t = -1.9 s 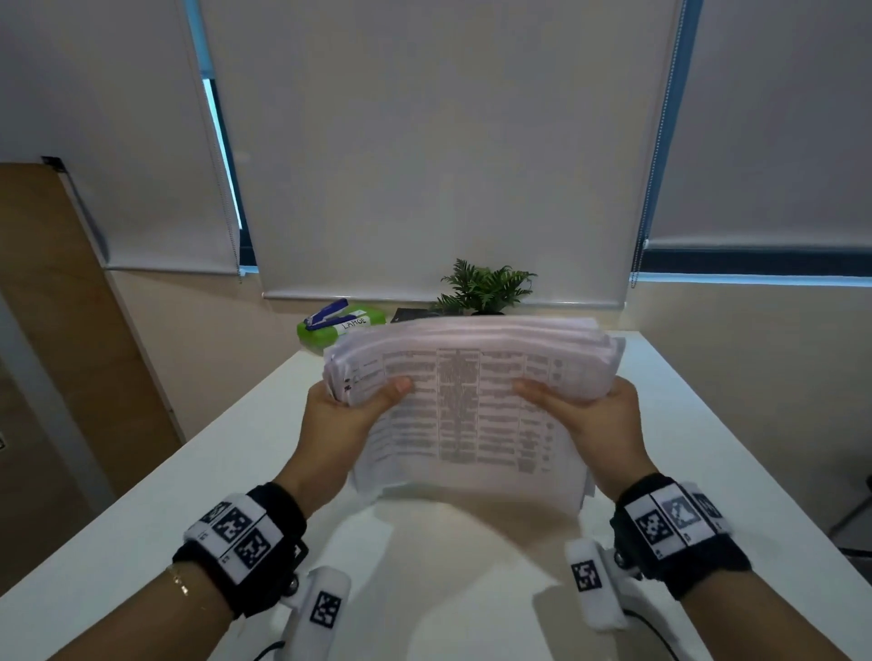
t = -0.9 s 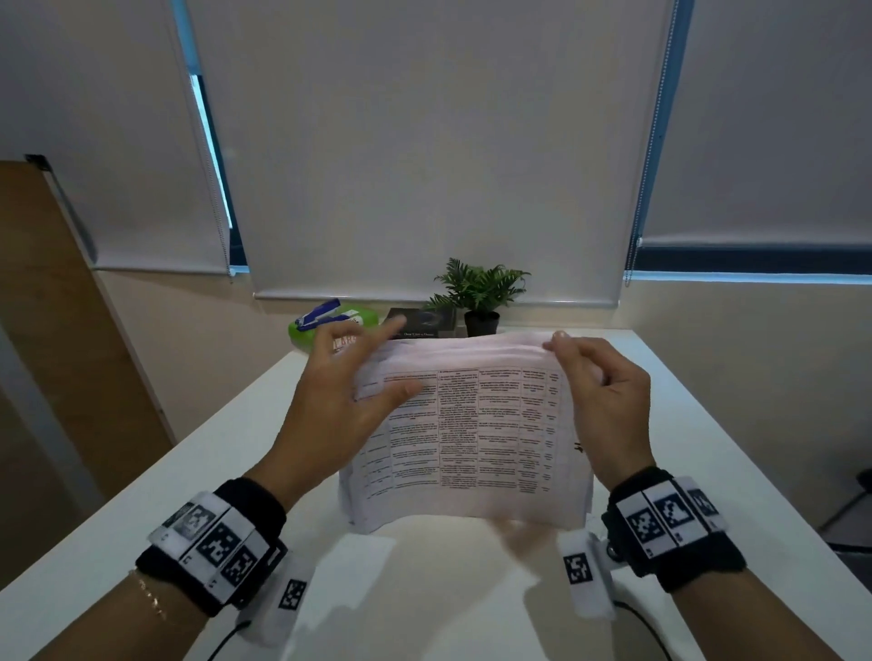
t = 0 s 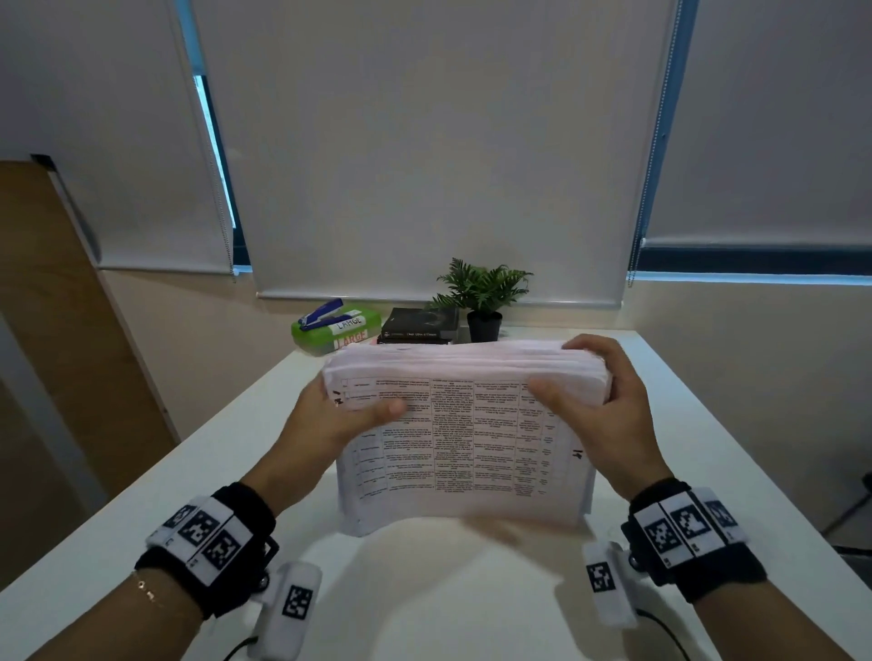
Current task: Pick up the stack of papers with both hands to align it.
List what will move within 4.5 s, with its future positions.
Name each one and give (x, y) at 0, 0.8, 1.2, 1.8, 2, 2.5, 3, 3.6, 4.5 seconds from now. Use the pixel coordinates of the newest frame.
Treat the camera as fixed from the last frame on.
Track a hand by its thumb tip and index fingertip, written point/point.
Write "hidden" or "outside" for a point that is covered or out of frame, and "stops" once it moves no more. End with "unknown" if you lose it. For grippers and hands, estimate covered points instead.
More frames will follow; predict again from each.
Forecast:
stack of printed papers: (466, 433) (461, 365) (438, 383) (457, 401) (457, 405) (450, 404) (455, 409) (469, 406) (455, 341)
left hand: (400, 399)/(384, 354) (387, 374)/(385, 356) (382, 347)/(377, 318) (422, 358)/(402, 332) (417, 354)/(373, 312) (399, 318)/(389, 279) (415, 347)/(410, 334) (432, 393)/(427, 371) (409, 341)/(417, 317)
right hand: (541, 385)/(566, 347) (523, 389)/(526, 370) (506, 387)/(494, 356) (496, 373)/(507, 354) (490, 370)/(514, 338) (500, 310)/(505, 296) (480, 387)/(490, 351) (496, 395)/(502, 366) (517, 344)/(608, 234)

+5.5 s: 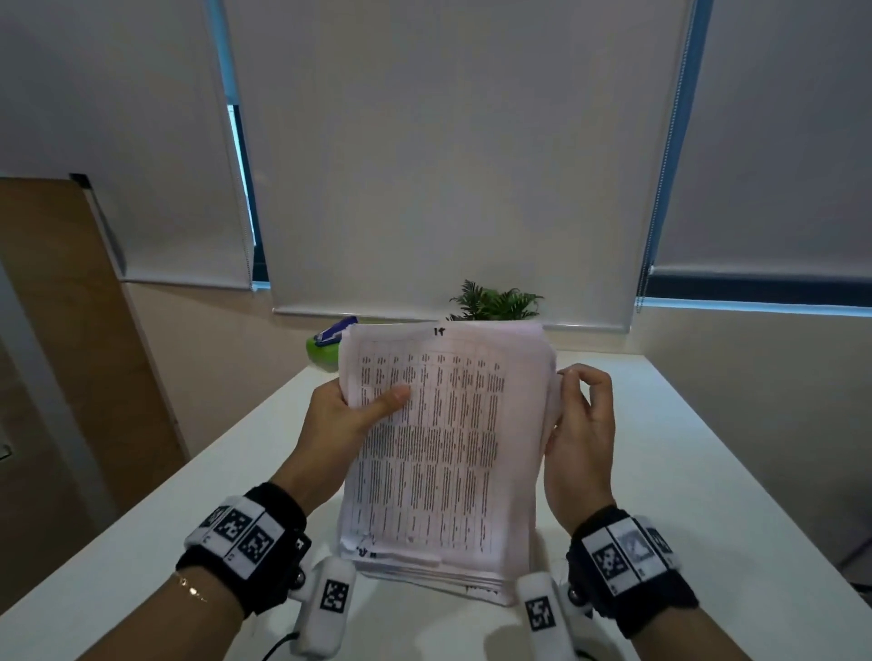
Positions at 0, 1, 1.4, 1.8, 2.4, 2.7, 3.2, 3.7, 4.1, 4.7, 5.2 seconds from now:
stack of printed papers: (446, 457) (454, 430) (455, 463) (457, 387) (467, 420) (463, 427) (466, 429) (465, 438) (467, 427) (473, 434) (474, 431)
left hand: (401, 394)/(401, 381) (408, 382)/(405, 364) (424, 408)/(414, 373) (423, 325)/(408, 311) (434, 382)/(419, 364) (426, 365)/(357, 283) (416, 339)/(408, 317) (436, 393)/(411, 336) (441, 379)/(415, 351) (438, 381)/(369, 288) (434, 366)/(426, 301)
right hand: (571, 375)/(557, 380) (545, 350)/(529, 346) (509, 388)/(550, 332) (502, 348)/(507, 337) (487, 429)/(507, 402) (505, 384)/(568, 316) (549, 319)/(540, 331) (506, 385)/(511, 365) (502, 368)/(529, 340) (509, 394)/(565, 347) (544, 332)/(541, 328)

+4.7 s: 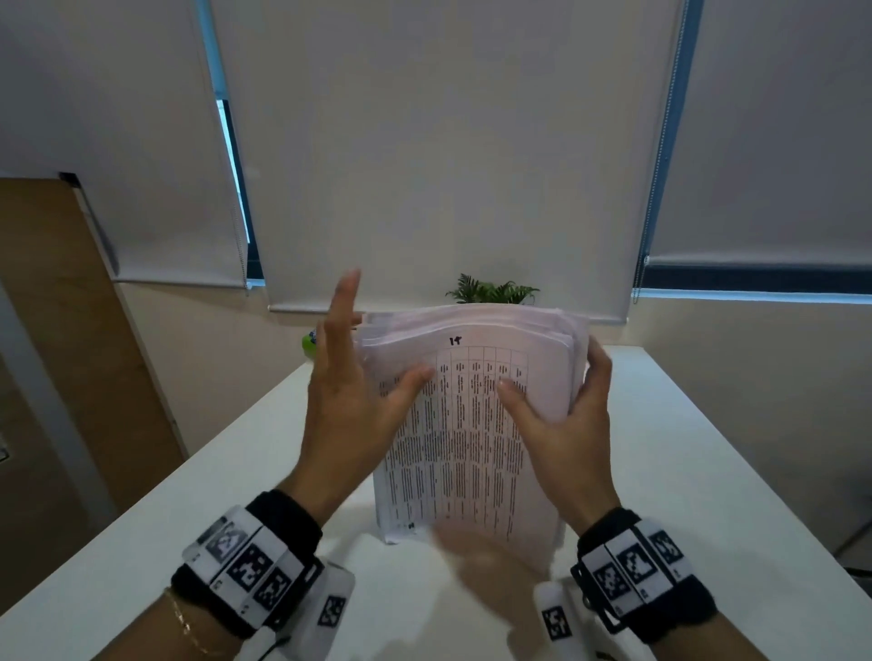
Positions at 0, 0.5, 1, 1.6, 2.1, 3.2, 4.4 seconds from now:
stack of printed papers: (467, 429) (468, 426) (472, 406) (476, 425) (472, 428) (478, 433) (476, 435)
left hand: (431, 376)/(359, 283) (427, 361)/(418, 295) (443, 331)/(430, 312) (440, 398)/(435, 378) (426, 359)/(415, 303) (445, 396)/(445, 381) (434, 349)/(430, 298)
right hand: (503, 388)/(559, 339) (537, 325)/(535, 321) (501, 349)/(518, 314) (504, 403)/(516, 379) (528, 342)/(561, 294) (497, 402)/(536, 357) (545, 324)/(544, 331)

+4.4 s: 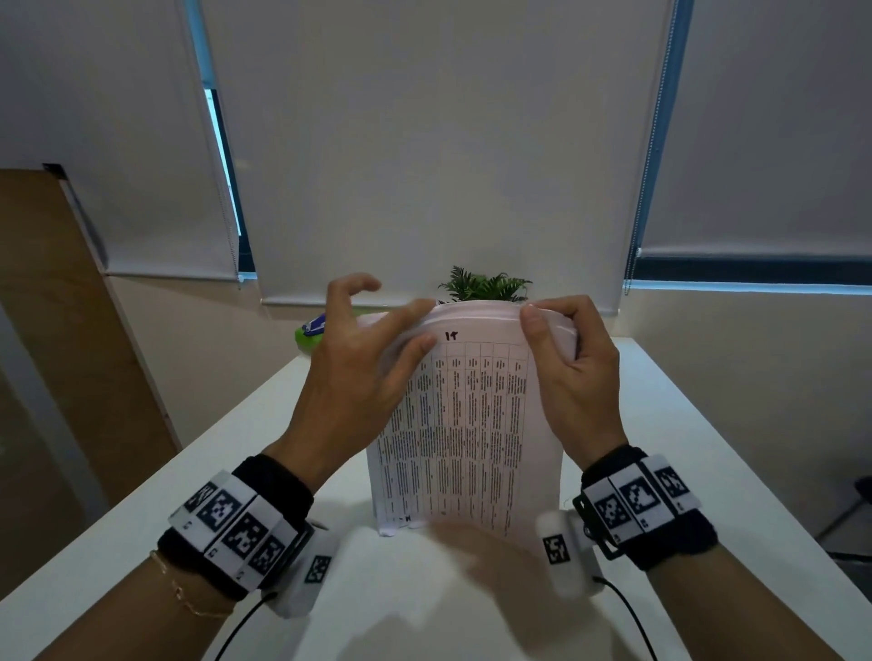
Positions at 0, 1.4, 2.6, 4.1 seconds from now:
stack of printed papers: (466, 423) (464, 395) (465, 407) (452, 423)
left hand: (425, 338)/(420, 287) (431, 362)/(419, 342) (425, 403)/(415, 383) (416, 404)/(413, 385)
right hand: (534, 312)/(533, 319) (500, 342)/(513, 319) (481, 438)/(496, 423) (476, 411)/(498, 382)

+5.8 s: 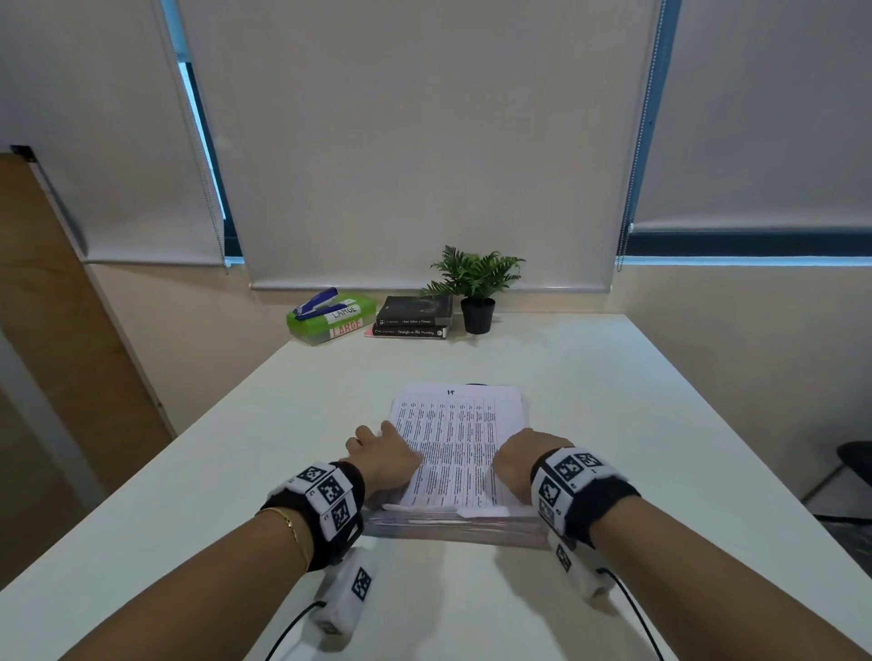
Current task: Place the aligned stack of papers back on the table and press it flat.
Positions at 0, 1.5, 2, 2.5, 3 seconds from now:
left hand: (418, 454)/(383, 431) (444, 424)/(420, 396) (423, 425)/(409, 390) (453, 484)/(419, 442) (450, 488)/(420, 446)
right hand: (516, 468)/(519, 466) (451, 426)/(483, 399) (461, 403)/(486, 365) (462, 488)/(494, 450) (457, 490)/(492, 452)

